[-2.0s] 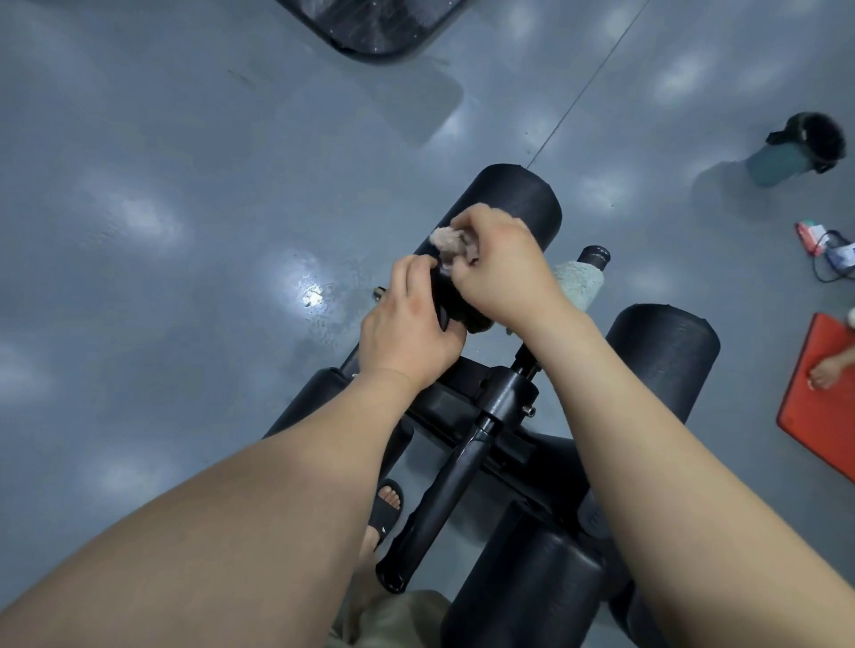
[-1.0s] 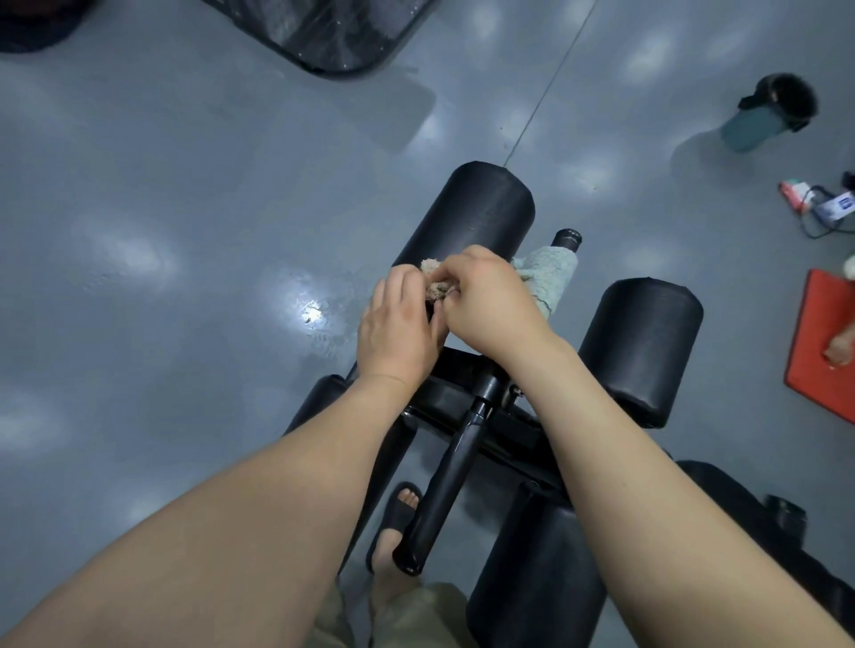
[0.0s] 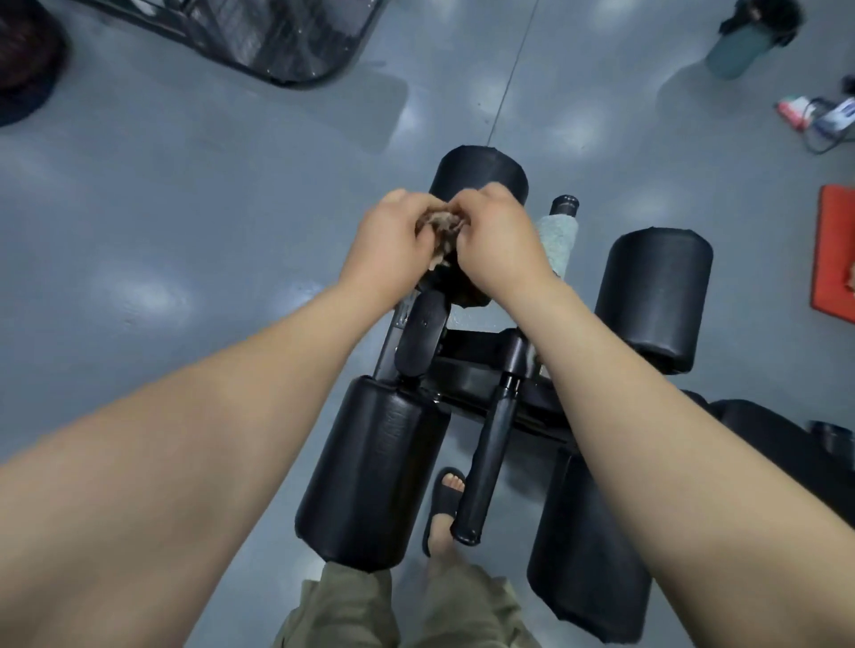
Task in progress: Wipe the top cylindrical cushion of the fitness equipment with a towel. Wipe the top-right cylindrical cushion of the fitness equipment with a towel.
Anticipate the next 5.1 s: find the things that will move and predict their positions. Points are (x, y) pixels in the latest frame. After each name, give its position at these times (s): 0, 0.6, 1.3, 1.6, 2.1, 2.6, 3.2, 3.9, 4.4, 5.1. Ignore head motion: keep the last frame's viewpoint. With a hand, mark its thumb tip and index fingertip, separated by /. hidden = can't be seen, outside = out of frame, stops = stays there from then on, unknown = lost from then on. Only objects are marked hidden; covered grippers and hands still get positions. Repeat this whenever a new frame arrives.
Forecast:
small beige towel: (442, 234) (420, 282) (420, 257) (409, 295) (474, 366) (706, 402) (788, 359) (745, 232) (702, 248) (684, 317)
left hand: (417, 230)/(443, 211) (403, 287)/(420, 278) (412, 271)/(430, 270) (394, 286)/(389, 296) (476, 307)/(470, 340) (711, 394)/(706, 352) (703, 361)/(682, 353) (703, 378)/(630, 348) (700, 370)/(629, 347) (692, 375)/(629, 348)
right hand: (475, 226)/(454, 217) (432, 283)/(416, 269) (439, 268)/(433, 266) (418, 289)/(403, 283) (506, 349)/(513, 319) (716, 401)/(716, 402) (802, 349)/(779, 337) (753, 240)/(728, 236) (727, 261)/(693, 255) (716, 328)/(678, 315)

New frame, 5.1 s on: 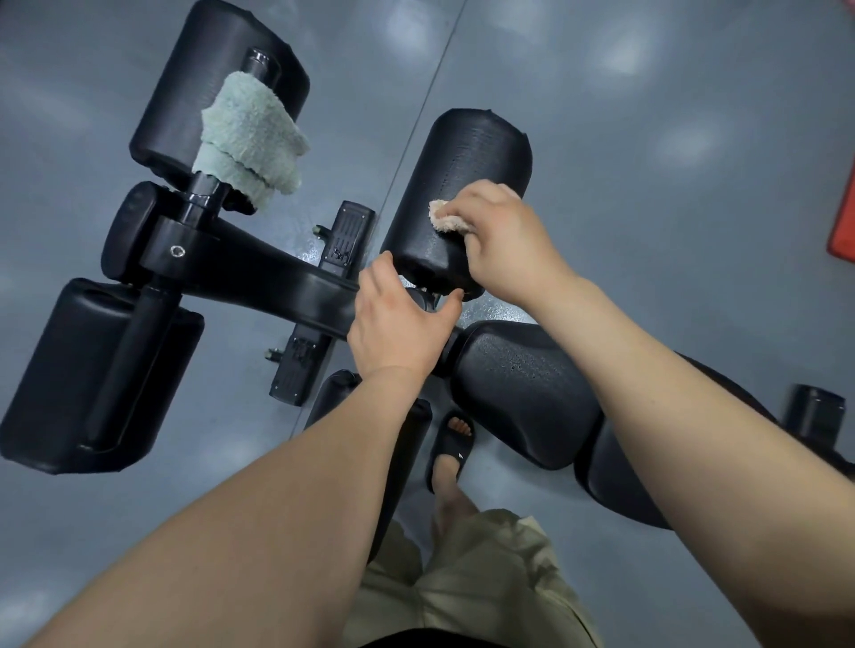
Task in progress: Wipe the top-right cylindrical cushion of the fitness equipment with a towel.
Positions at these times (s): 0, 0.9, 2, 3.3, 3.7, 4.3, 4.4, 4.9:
small beige towel: (448, 216) (452, 217) (490, 110) (452, 260) (507, 153) (490, 151) (497, 158) (501, 124)
left hand: (460, 291)/(388, 257) (437, 296)/(393, 261) stops
right hand: (484, 231)/(446, 215) (450, 231)/(451, 238) (502, 123)/(502, 95) (472, 268)/(448, 247) (509, 163)/(506, 150) (498, 169)/(496, 151) (501, 166)/(506, 153) (508, 130)/(500, 100)

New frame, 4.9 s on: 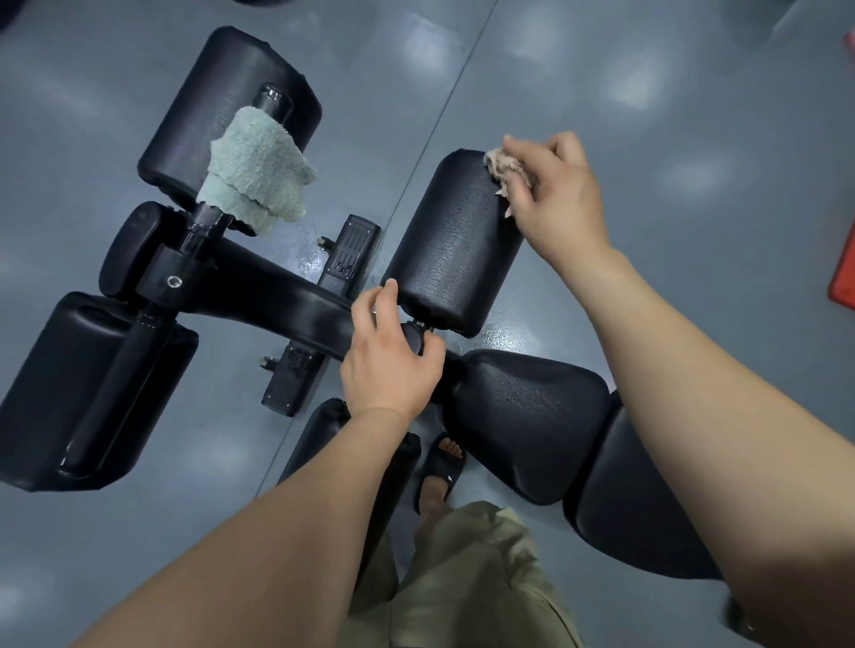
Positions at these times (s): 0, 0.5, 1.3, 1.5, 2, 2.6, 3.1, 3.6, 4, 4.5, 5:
small beige towel: (506, 170) (478, 182) (448, 285) (490, 212) (507, 222) (475, 260) (503, 168) (479, 188) (457, 250) (473, 287) (508, 179)
right hand: (513, 176)/(507, 146) (486, 190)/(474, 176) (459, 297)/(451, 276) (496, 217)/(491, 204) (506, 230)/(505, 224) (485, 268)/(478, 256) (508, 166)/(496, 155) (487, 199)/(468, 184) (468, 263)/(450, 242) (486, 305)/(471, 282) (518, 187)/(508, 160)

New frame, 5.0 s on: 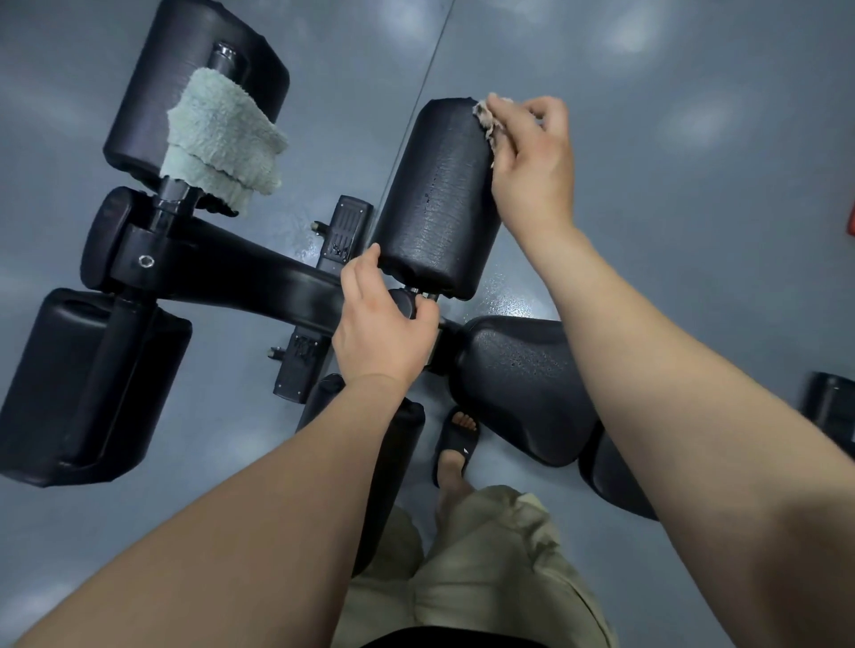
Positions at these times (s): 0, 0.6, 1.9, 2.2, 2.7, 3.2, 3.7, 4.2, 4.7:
small beige towel: (489, 123) (464, 239) (428, 250) (438, 254) (479, 147) (481, 109) (454, 174) (437, 246) (468, 264)
left hand: (424, 294)/(375, 244) (426, 297)/(382, 245) (421, 295)/(374, 241) (424, 299)/(383, 244) (422, 298)/(376, 243) (424, 299)/(392, 246) stops
right hand: (500, 130)/(487, 103) (475, 258)/(454, 226) (443, 262)/(418, 247) (454, 268)/(432, 255) (490, 165)/(468, 144) (490, 117)/(478, 97) (469, 188)/(455, 171) (457, 262)/(439, 238) (475, 253)/(482, 232)

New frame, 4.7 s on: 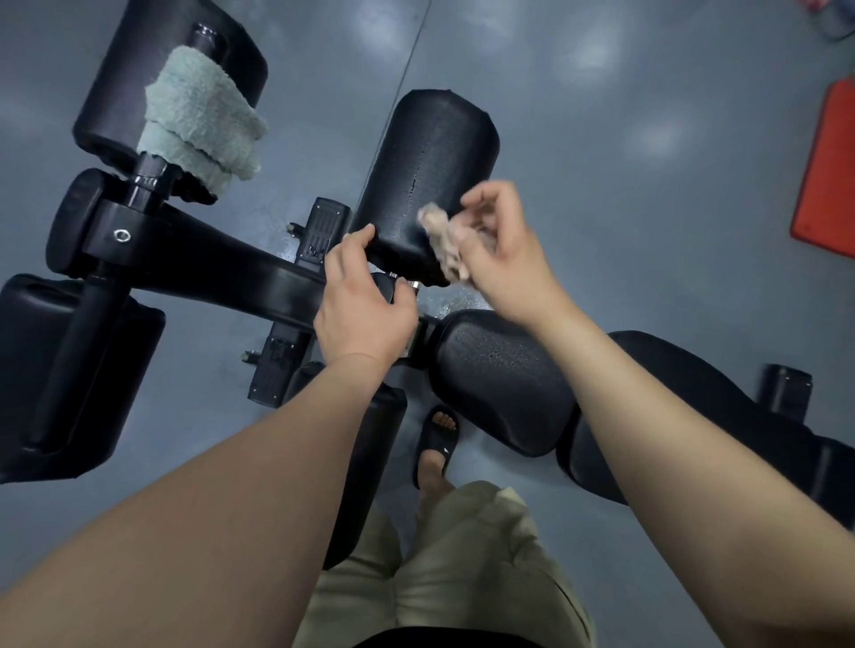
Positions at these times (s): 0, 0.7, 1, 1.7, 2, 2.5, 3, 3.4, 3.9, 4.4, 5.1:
small beige towel: (448, 240) (442, 155) (462, 100) (456, 96) (451, 102) (437, 162) (415, 228) (452, 244) (422, 212) (458, 150) (436, 99)
left hand: (402, 278)/(371, 227) (402, 277)/(355, 226) (402, 276)/(356, 225) (404, 277)/(356, 220) (400, 276)/(358, 217) (401, 277)/(352, 222) (404, 275)/(353, 222) (401, 275)/(351, 222) (402, 275)/(351, 222) (401, 279)/(370, 223) (400, 277)/(362, 224)
right hand: (454, 230)/(461, 209) (458, 164)/(443, 146) (464, 104)/(461, 87) (470, 110)/(457, 72) (470, 118)/(444, 88) (477, 193)/(434, 151) (463, 253)/(410, 214) (472, 247)/(444, 219) (424, 231)/(418, 203) (461, 160)/(471, 109) (457, 107)/(432, 92)

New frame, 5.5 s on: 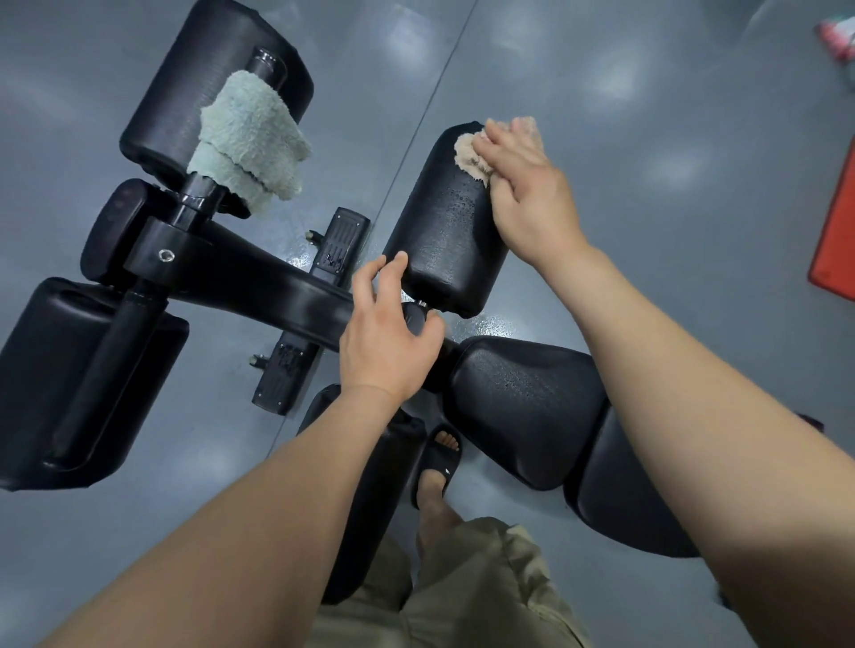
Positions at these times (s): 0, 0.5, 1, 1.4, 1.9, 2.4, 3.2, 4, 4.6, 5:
small beige towel: (474, 155) (472, 222) (465, 274) (508, 235) (504, 206) (490, 150) (497, 169) (460, 276) (480, 224) (503, 158)
left hand: (435, 312)/(401, 253) (437, 312)/(401, 256) (436, 314)/(405, 255) (437, 315)/(401, 256) (437, 314)/(396, 252) (434, 313)/(397, 249) (434, 311)/(386, 247) (438, 312)/(382, 247) (437, 315)/(393, 251) (435, 315)/(398, 249)
right hand: (504, 183)/(477, 150) (468, 263)/(450, 229) (462, 286)/(462, 285) (501, 230)/(522, 213) (496, 207)/(509, 174) (498, 168)/(487, 134) (499, 200)/(471, 159) (470, 318)/(436, 293) (484, 246)/(462, 215) (511, 169)/(495, 139)

